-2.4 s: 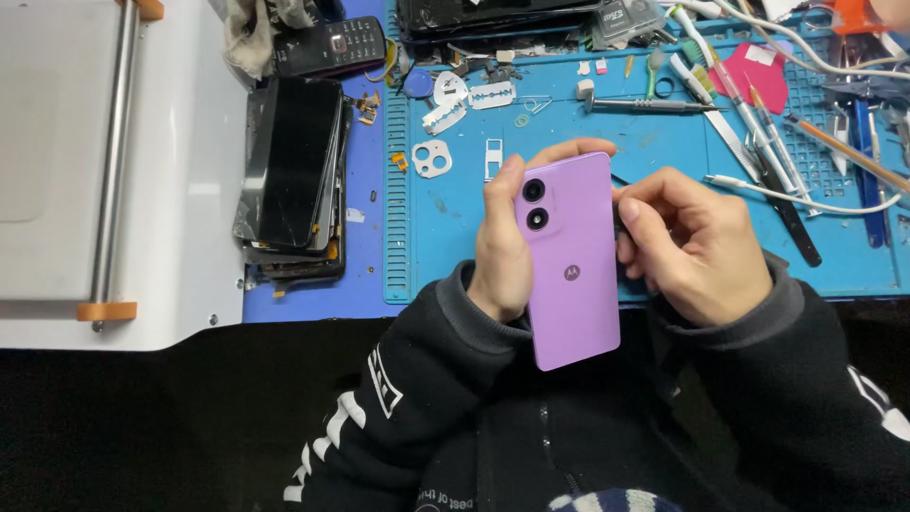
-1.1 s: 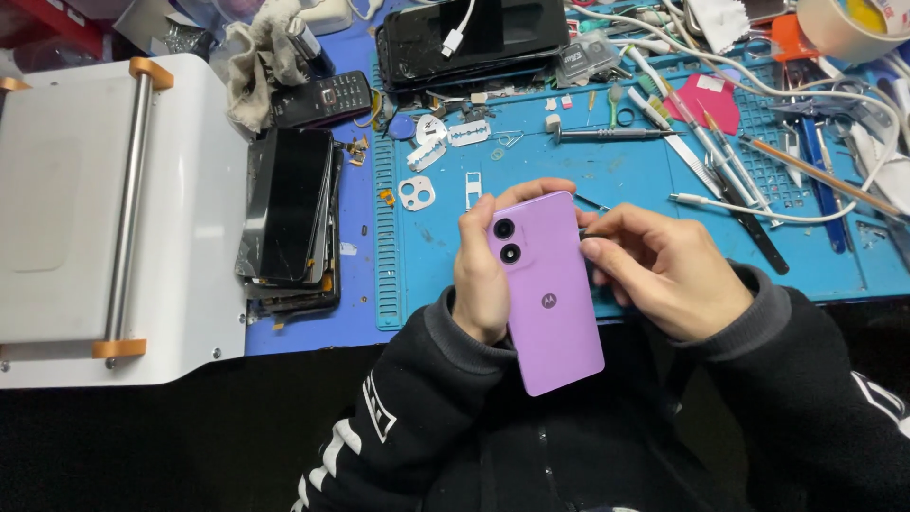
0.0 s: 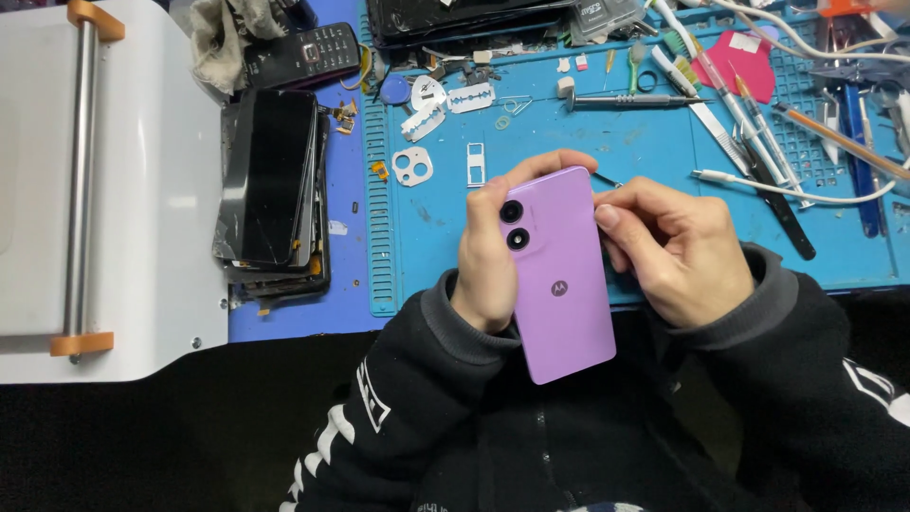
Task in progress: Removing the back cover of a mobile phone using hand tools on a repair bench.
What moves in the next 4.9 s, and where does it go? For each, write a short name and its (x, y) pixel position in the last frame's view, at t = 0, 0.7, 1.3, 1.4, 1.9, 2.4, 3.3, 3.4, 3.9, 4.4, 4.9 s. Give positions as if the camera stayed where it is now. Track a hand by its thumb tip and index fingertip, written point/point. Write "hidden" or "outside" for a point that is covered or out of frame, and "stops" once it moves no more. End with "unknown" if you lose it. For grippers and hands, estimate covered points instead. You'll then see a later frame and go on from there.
purple Motorola smartphone: (557, 276) (556, 282) (556, 291) (556, 293) (549, 290) (552, 290) (554, 286) (552, 281) (554, 281) (554, 290) (553, 295)
small black pry pick: (597, 212) (598, 214) (605, 226) (603, 229) (598, 233) (601, 230) (598, 213) (591, 203) (598, 203) (603, 217) (603, 215)
left hand: (493, 171)/(588, 167) (490, 177)/(583, 181) (504, 179)/(589, 194) (510, 180)/(592, 189) (487, 177)/(578, 182) (508, 180)/(590, 186) (484, 179)/(575, 180) (478, 183)/(565, 169) (483, 180)/(572, 183) (488, 181)/(581, 180) (505, 188)/(588, 193)
right hand: (603, 214)/(587, 219) (604, 218)/(599, 225) (609, 237)/(603, 245) (608, 235)/(602, 246) (609, 233)/(604, 246) (604, 238)/(596, 246) (600, 220)/(592, 228) (599, 206)/(592, 218) (605, 203)/(598, 216) (610, 222)/(604, 228) (605, 224)/(600, 234)

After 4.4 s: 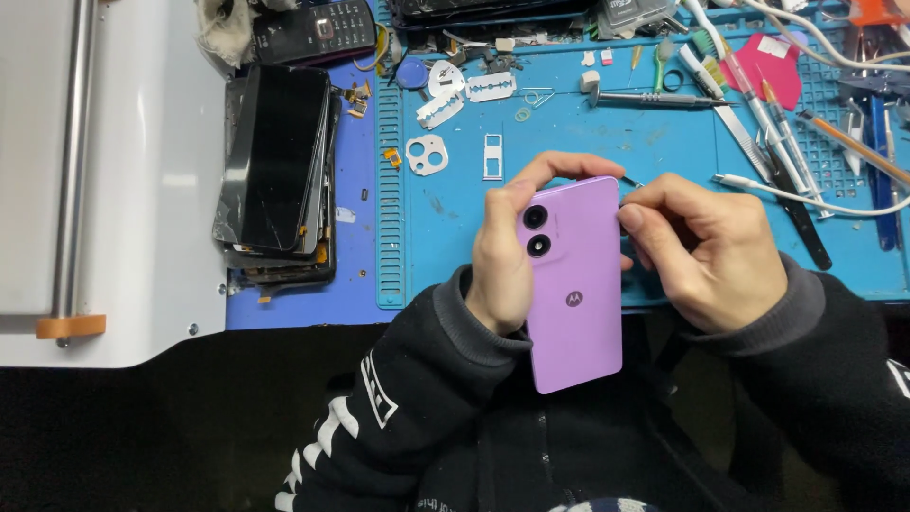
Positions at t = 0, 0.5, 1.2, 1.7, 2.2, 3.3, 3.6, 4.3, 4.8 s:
small black pry pick: (623, 212) (623, 210) (620, 219) (612, 190) (621, 212) (619, 200) (612, 197) (617, 194) (614, 216)
left hand: (511, 169)/(606, 172) (529, 177)/(612, 187) (520, 173)/(608, 189) (499, 172)/(590, 170) (508, 170)/(604, 175) (517, 169)/(605, 179) (504, 167)/(595, 180) stops
right hand: (630, 218)/(623, 224) (624, 220)/(618, 230) (622, 229)/(613, 244) (618, 193)/(609, 205) (634, 217)/(617, 227) (622, 214)/(614, 221) (615, 211)/(611, 209) (623, 196)/(618, 206) (618, 225)/(612, 225)

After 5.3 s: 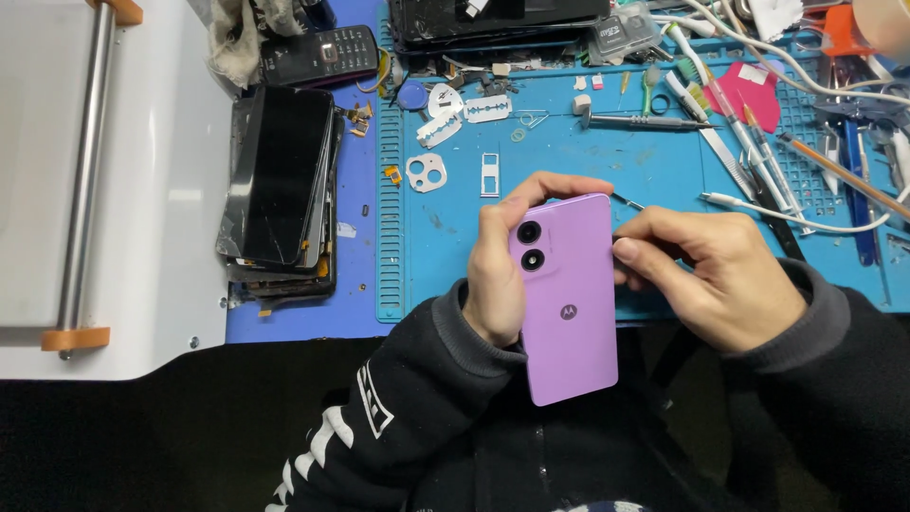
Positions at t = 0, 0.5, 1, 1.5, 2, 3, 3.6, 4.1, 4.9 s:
small black pry pick: (616, 243) (620, 223) (612, 211) (613, 199) (605, 204) (606, 209) (605, 230) (620, 227) (618, 212)
left hand: (506, 188)/(595, 201) (527, 186)/(605, 205) (505, 180)/(599, 191) (503, 187)/(585, 193) (497, 187)/(588, 186) (498, 187)/(590, 194) (495, 181)/(589, 186) (507, 182)/(603, 196) (504, 183)/(602, 189)
right hand: (624, 253)/(613, 256) (621, 235)/(614, 241) (617, 218)/(608, 223) (618, 199)/(614, 210) (610, 207)/(601, 218) (612, 213)/(606, 221) (609, 234)/(604, 235) (629, 233)/(622, 237) (624, 213)/(617, 221)

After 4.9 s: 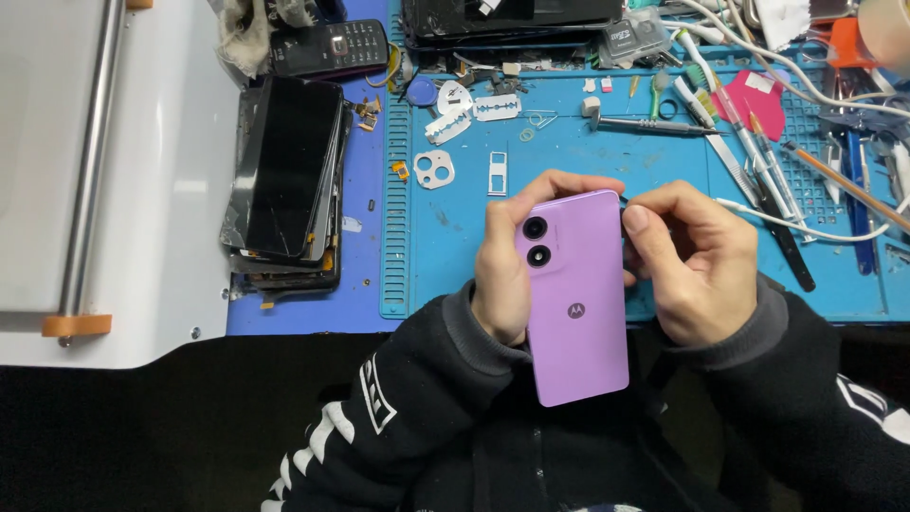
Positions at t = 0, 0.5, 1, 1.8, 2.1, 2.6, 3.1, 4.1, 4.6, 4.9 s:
left hand: (514, 182)/(611, 191) (520, 188)/(612, 198) (521, 190)/(599, 190) (537, 196)/(573, 162) (529, 194)/(563, 156) (524, 187)/(555, 147) (525, 188)/(554, 150) (518, 183)/(547, 147) (520, 181)/(554, 146) (521, 179)/(596, 173)
right hand: (632, 215)/(625, 223) (634, 216)/(625, 226) (641, 217)/(634, 197) (616, 236)/(640, 222) (622, 208)/(644, 201) (647, 177)/(643, 171) (637, 220)/(628, 194) (663, 210)/(664, 201) (675, 227)/(683, 184) (638, 228)/(632, 224)

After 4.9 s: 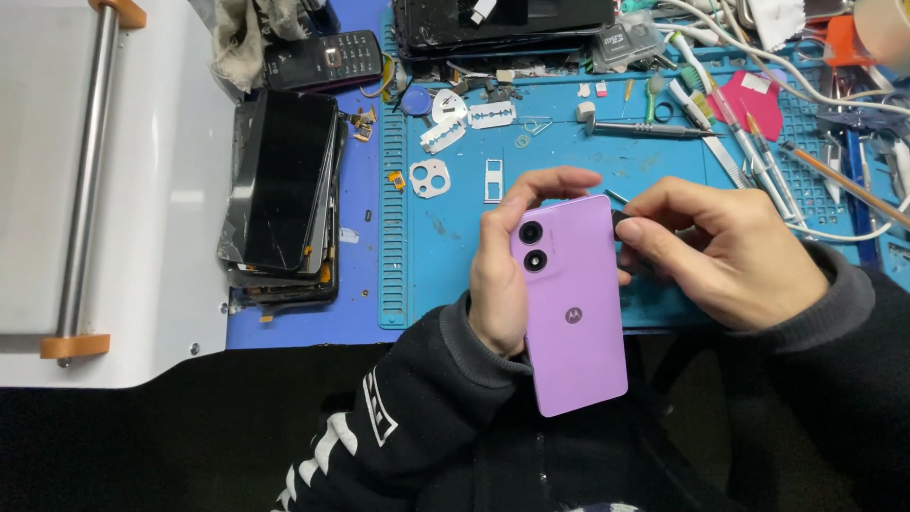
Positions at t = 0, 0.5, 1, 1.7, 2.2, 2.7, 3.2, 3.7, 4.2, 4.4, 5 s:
small black pry pick: (619, 223) (620, 223) (622, 234) (615, 216) (619, 223) (619, 214) (615, 218) (616, 221) (614, 237) (615, 236) (618, 244)
left hand: (512, 189)/(586, 181) (521, 196)/(601, 200) (532, 207)/(609, 208) (510, 206)/(605, 199) (518, 199)/(612, 206) (519, 207)/(606, 200) (514, 203)/(604, 200) (506, 198)/(600, 195) (504, 199)/(593, 204) (503, 198)/(590, 201) (509, 198)/(589, 192)
right hand: (630, 235)/(625, 230) (624, 233)/(619, 241) (628, 244)/(624, 248) (620, 221)/(613, 234) (624, 231)/(622, 234) (622, 219)/(617, 223) (624, 226)/(622, 236) (624, 229)/(617, 239) (620, 244)/(612, 244) (626, 240)/(616, 250) (631, 222)/(630, 201)

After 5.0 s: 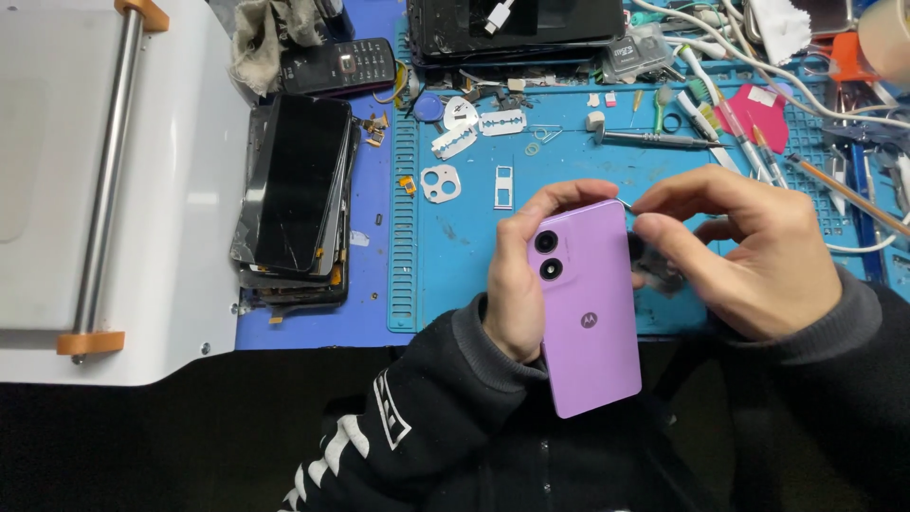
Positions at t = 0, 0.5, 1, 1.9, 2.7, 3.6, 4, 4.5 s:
left hand: (527, 198)/(607, 193) (535, 209)/(570, 174) (524, 205)/(619, 204) (521, 206)/(585, 174) (539, 213)/(567, 174) (532, 214)/(613, 198) (533, 215)/(614, 210) (523, 203)/(555, 165)
right hand: (650, 224)/(648, 203) (628, 224)/(640, 211) (628, 225)/(636, 229) (666, 239)/(675, 229) (627, 230)/(636, 214) (625, 226)/(641, 211) (631, 222)/(645, 216) (654, 226)/(667, 224)

